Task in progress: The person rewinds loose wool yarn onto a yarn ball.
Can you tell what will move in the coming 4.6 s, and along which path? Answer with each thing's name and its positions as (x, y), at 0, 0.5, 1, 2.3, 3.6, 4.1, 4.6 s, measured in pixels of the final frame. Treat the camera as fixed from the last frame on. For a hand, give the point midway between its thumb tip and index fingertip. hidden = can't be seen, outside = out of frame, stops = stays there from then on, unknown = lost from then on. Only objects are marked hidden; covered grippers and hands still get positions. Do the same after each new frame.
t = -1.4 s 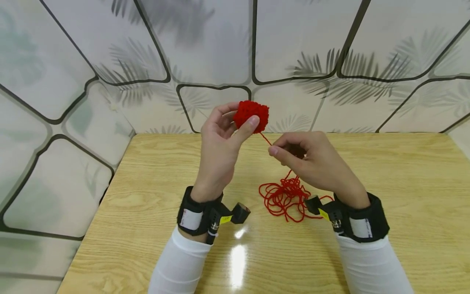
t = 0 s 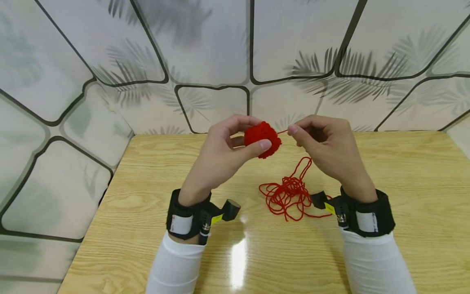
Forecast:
red yarn ball: (262, 140) (261, 132) (261, 124) (268, 152) (277, 153) (265, 138) (259, 121)
left hand: (264, 134) (261, 127) (259, 119) (274, 147) (273, 146) (269, 134) (256, 118)
right hand: (290, 133) (273, 145) (261, 154) (280, 141) (276, 144) (277, 140) (260, 158)

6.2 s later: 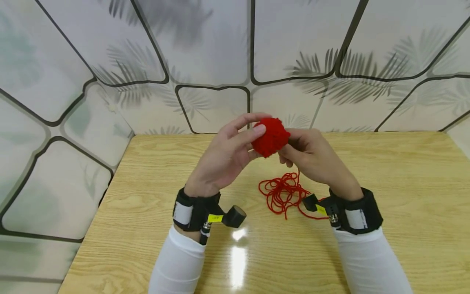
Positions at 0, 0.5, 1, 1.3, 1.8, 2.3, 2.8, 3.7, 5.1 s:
red yarn ball: (270, 136) (273, 171) (252, 127) (261, 152) (275, 161) (268, 128) (272, 140) (272, 151) (267, 140)
left hand: (266, 125) (277, 158) (252, 123) (261, 141) (277, 151) (262, 121) (273, 134) (280, 147) (266, 135)
right hand: (274, 148) (278, 150) (289, 156) (282, 154) (283, 148) (279, 153) (279, 151) (277, 148) (281, 152)

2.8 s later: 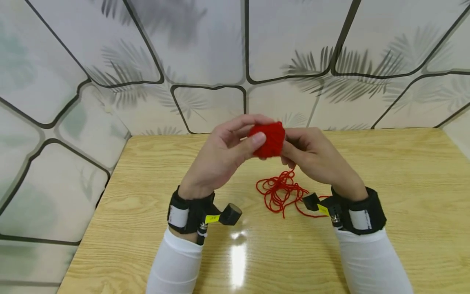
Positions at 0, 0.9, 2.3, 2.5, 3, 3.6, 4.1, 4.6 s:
red yarn ball: (267, 140) (267, 150) (262, 139) (265, 139) (268, 149) (262, 129) (253, 121) (270, 146)
left hand: (268, 133) (275, 146) (260, 134) (264, 141) (275, 146) (264, 125) (252, 117) (266, 139)
right hand: (275, 150) (273, 147) (277, 151) (279, 145) (282, 138) (270, 150) (275, 146) (288, 131)

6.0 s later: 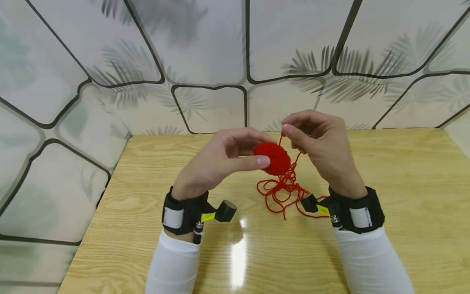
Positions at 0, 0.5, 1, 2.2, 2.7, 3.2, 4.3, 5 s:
red yarn ball: (272, 158) (250, 127) (257, 139) (273, 154) (261, 130) (271, 154) (259, 137) (262, 130)
loose red yarn strand: (282, 191) (286, 193) (283, 193) (283, 192) (284, 196) (282, 188) (278, 173) (282, 197)
left hand: (269, 151) (249, 123) (255, 130) (269, 143) (256, 124) (267, 144) (258, 127) (257, 127)
right hand: (285, 129) (273, 148) (274, 137) (276, 137) (269, 150) (274, 140) (272, 146) (270, 153)

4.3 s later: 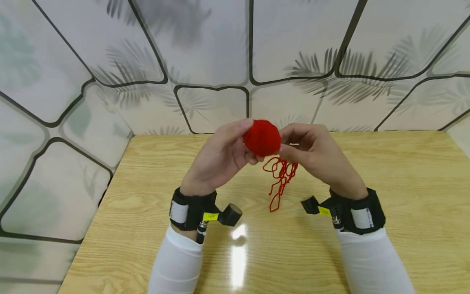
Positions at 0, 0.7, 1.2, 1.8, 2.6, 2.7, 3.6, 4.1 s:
red yarn ball: (262, 138) (265, 132) (275, 155) (268, 136) (283, 163) (281, 162) (259, 124) (261, 160)
loose red yarn strand: (281, 175) (284, 198) (283, 189) (286, 185) (285, 184) (287, 183) (284, 202) (285, 200)
left hand: (261, 129) (260, 128) (270, 146) (263, 132) (277, 153) (277, 155) (253, 114) (271, 125)
right hand: (275, 147) (273, 155) (278, 141) (273, 153) (281, 139) (282, 141) (271, 151) (274, 144)

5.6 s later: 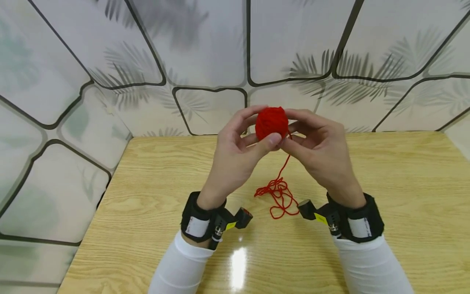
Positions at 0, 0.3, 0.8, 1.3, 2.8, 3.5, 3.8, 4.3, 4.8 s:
red yarn ball: (272, 125) (264, 123) (254, 129) (260, 139) (276, 147) (280, 151) (277, 138) (259, 118) (254, 121)
loose red yarn strand: (278, 195) (279, 195) (284, 198) (289, 200) (287, 195) (286, 196) (287, 196) (285, 196) (282, 196)
left hand: (272, 123) (267, 119) (258, 124) (269, 136) (270, 137) (280, 142) (270, 129) (251, 113) (252, 117)
right hand: (279, 129) (274, 132) (273, 156) (284, 159) (306, 132) (304, 126) (286, 129) (264, 146) (269, 158)

